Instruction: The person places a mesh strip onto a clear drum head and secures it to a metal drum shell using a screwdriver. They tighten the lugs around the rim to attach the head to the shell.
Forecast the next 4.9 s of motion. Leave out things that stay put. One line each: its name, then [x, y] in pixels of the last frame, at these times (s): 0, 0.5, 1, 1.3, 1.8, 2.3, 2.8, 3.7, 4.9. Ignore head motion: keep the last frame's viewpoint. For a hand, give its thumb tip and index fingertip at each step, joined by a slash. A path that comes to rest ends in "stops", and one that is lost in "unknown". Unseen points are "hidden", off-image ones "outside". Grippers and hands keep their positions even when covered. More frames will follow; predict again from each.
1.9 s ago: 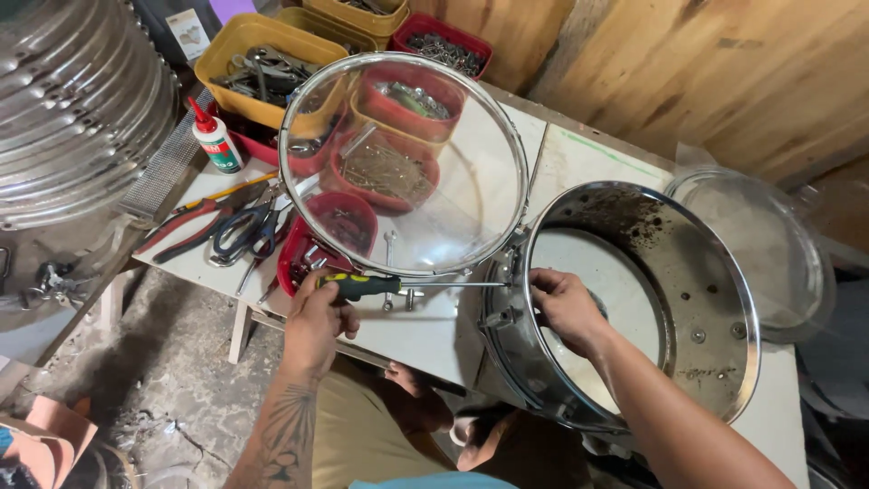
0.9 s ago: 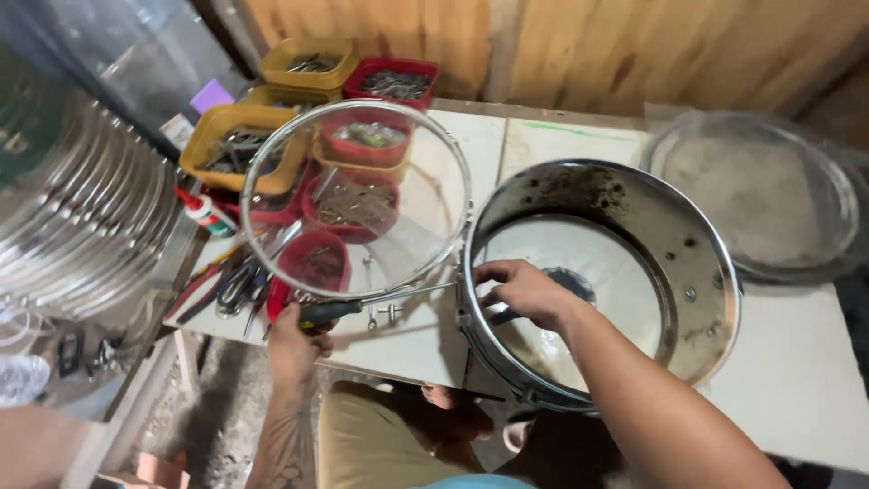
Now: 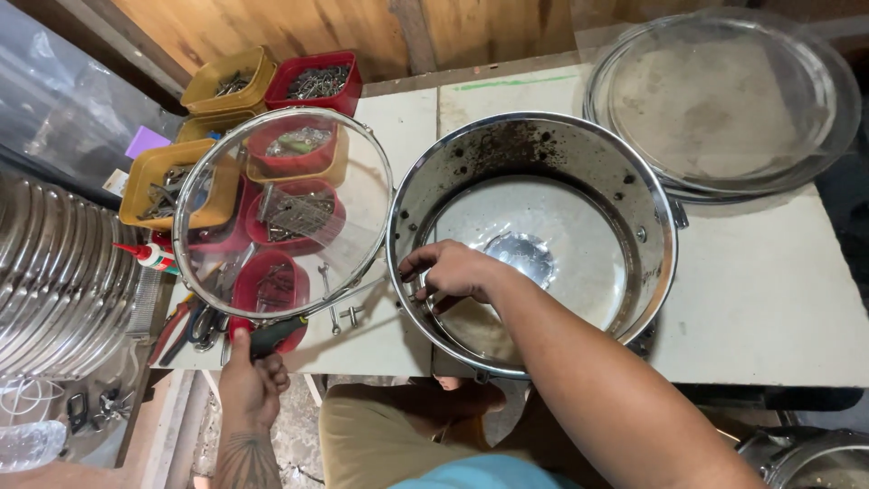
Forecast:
black and yellow screwdriver: [312, 314] [314, 313] [313, 313] [316, 314] [316, 315] [315, 316] [301, 323] [350, 348] [292, 356]
left hand: [240, 331]/[265, 342] [233, 329]/[272, 341] [233, 326]/[272, 341] [250, 338]/[277, 340] [241, 339]/[264, 342] [235, 331]/[266, 342] [218, 343]/[241, 346] [353, 391]/[336, 392] [207, 303]/[233, 295]
right hand: [440, 285]/[400, 275] [442, 285]/[400, 275] [438, 288]/[401, 275] [438, 289]/[400, 275] [439, 289]/[401, 276] [432, 295]/[400, 275] [430, 295]/[399, 276] [419, 231]/[421, 227] [196, 255]/[207, 234]

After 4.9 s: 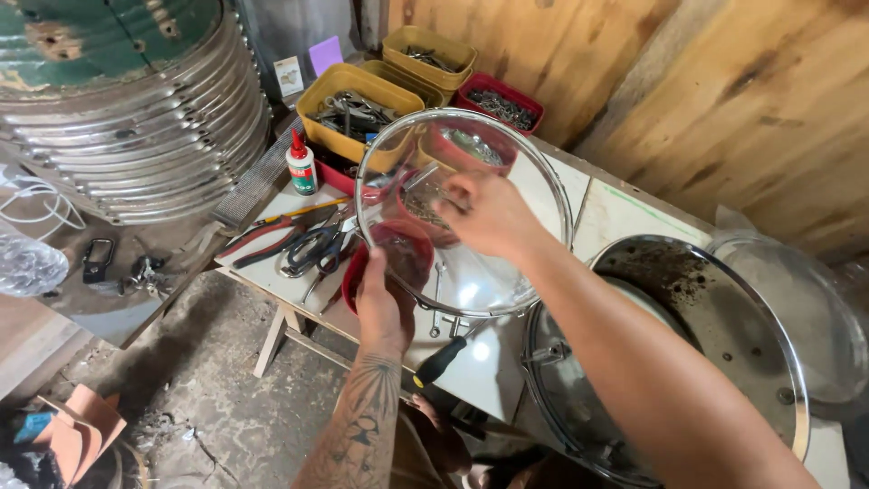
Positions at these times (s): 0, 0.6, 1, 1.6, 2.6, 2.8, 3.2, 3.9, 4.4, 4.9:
clear drum head with chrome hoop: [464, 213] [467, 218] [461, 210] [486, 170] [756, 318] [735, 327] [699, 340] [693, 348] stops
metal mesh snare strip: [459, 242] [463, 222] [459, 217] [496, 150] [783, 345] [760, 357] [719, 363] [706, 357] [706, 357] [697, 350]
left hand: [375, 247]/[393, 253] [433, 270]/[426, 268] [482, 244]/[480, 261] [522, 223]/[520, 219] [704, 354]/[715, 348] [725, 371]/[722, 368] [710, 386]/[711, 383] [541, 311]/[538, 289] [546, 316]/[555, 283] [543, 311]/[557, 289]
right hand: [438, 209]/[444, 194] [348, 195]/[371, 173] [367, 190]/[379, 164] [445, 188]/[471, 101] outside outside [835, 451]/[818, 462] [815, 449]/[837, 447] [620, 376]/[628, 326] [583, 346]/[589, 295]

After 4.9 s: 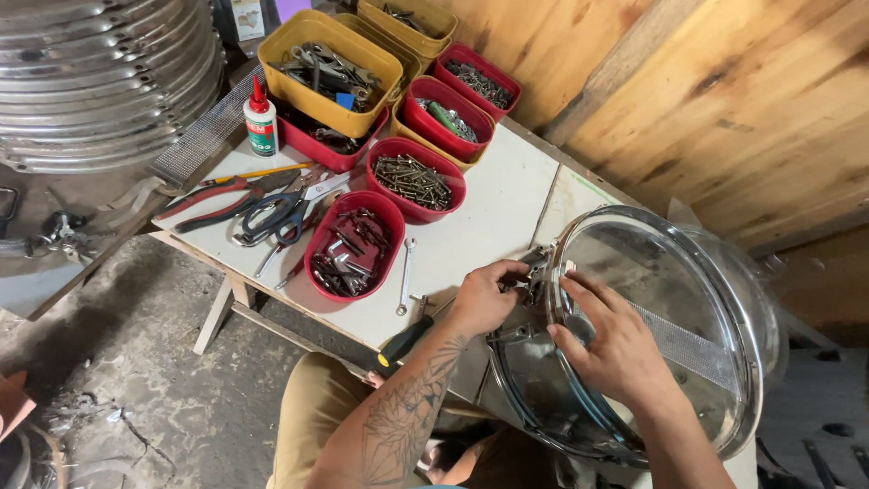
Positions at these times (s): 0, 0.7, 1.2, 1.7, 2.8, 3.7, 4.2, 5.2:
left hand: [514, 292]/[529, 271] [547, 267]/[552, 252] [569, 239]/[557, 229] [576, 249]/[565, 236] [566, 249]/[565, 238] [523, 291]/[533, 263] [528, 279]/[543, 265] [517, 304]/[526, 279]
right hand: [554, 328]/[563, 278] [557, 320]/[565, 277] [561, 327]/[565, 292] [739, 412]/[758, 425] [748, 413]/[731, 406] [566, 307]/[559, 283] [571, 306]/[558, 271] [583, 310]/[561, 282]

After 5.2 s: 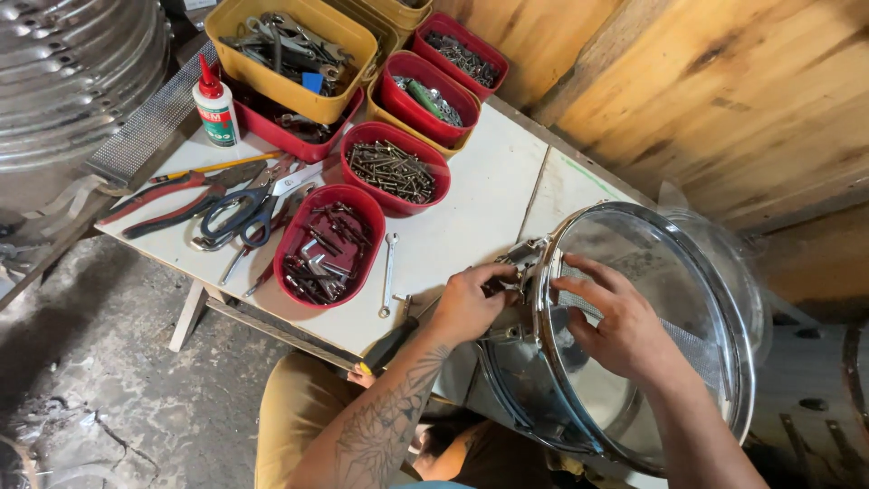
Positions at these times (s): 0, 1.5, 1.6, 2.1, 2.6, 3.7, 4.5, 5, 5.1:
clear drum head with chrome hoop: [646, 337] [674, 349] [677, 349] [688, 351] [680, 349] [672, 346] [638, 335] stops
metal mesh snare strip: [669, 341] [683, 320] [685, 323] [696, 329] [686, 328] [683, 330] [649, 318] stops
left hand: [507, 305]/[515, 278] [507, 287]/[501, 277] [509, 287]/[502, 276] [513, 290]/[505, 277] [509, 288]/[498, 275] [509, 287]/[497, 273] [504, 288]/[514, 273] [504, 289]/[516, 276] [504, 295]/[517, 280]
right hand: [576, 313]/[553, 285] [592, 320]/[563, 294] [593, 322]/[564, 294] [598, 324]/[564, 290] [586, 323]/[549, 291] [592, 321]/[551, 296] [575, 322]/[546, 294] [562, 314]/[545, 292] [556, 313]/[545, 292]

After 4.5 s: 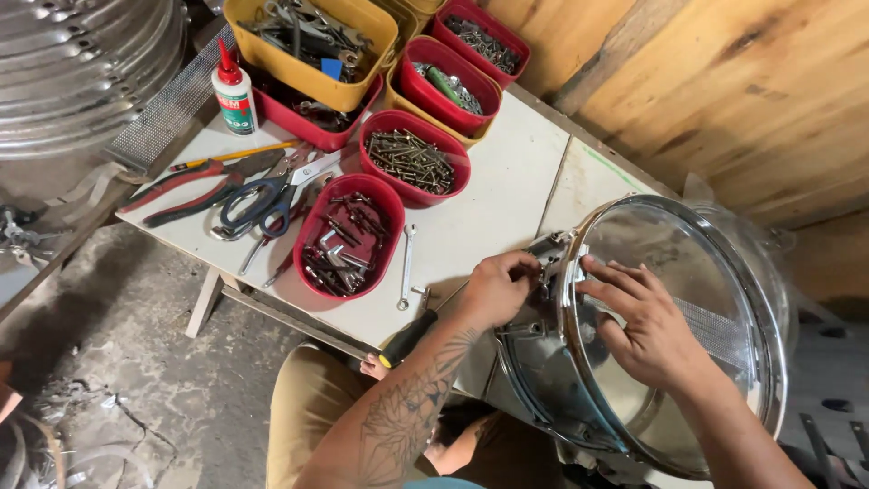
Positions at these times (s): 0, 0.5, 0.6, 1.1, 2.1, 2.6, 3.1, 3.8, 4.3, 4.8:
clear drum head with chrome hoop: [673, 336] [671, 339] [672, 339] [673, 338] [675, 341] [672, 340] [677, 338] [695, 340] [700, 340] [707, 342]
metal mesh snare strip: [686, 318] [683, 321] [684, 322] [685, 324] [687, 328] [687, 330] [695, 328] [704, 327] [710, 327] [712, 327]
left hand: [530, 284]/[540, 268] [530, 285]/[542, 271] [530, 290]/[543, 275] [532, 277]/[538, 265] [539, 280]/[533, 265] [538, 279]/[532, 263] [540, 279]/[530, 266] [540, 276]/[530, 265] [546, 277]/[534, 265] [547, 276]/[536, 265]
right hand: [605, 320]/[575, 290] [592, 311]/[574, 289] [587, 310]/[575, 288] [573, 311]/[576, 288] [563, 312]/[555, 267] [556, 307]/[556, 265] [588, 292]/[582, 256] [579, 307]/[592, 261] [590, 303]/[589, 265] [592, 302]/[596, 260]

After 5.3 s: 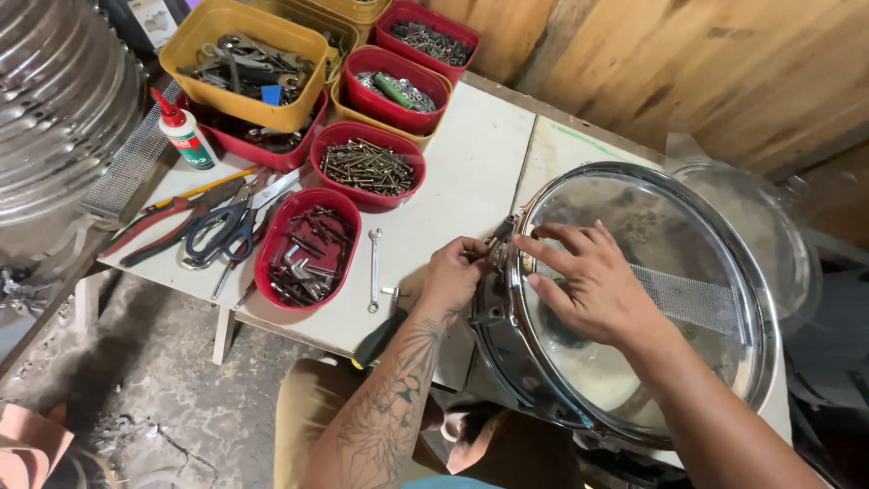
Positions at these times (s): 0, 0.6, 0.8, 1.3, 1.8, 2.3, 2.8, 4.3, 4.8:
clear drum head with chrome hoop: [645, 303] [635, 301] [636, 301] [634, 300] [632, 301] [634, 301] [641, 300] [610, 299] [609, 299]
right hand: [533, 280]/[514, 241] [517, 282]/[513, 238] [516, 277]/[514, 233] [518, 271]/[515, 229] [525, 278]/[522, 235] [529, 280]/[532, 223] [524, 282]/[534, 242] [526, 279]/[518, 250] [527, 280]/[517, 246]

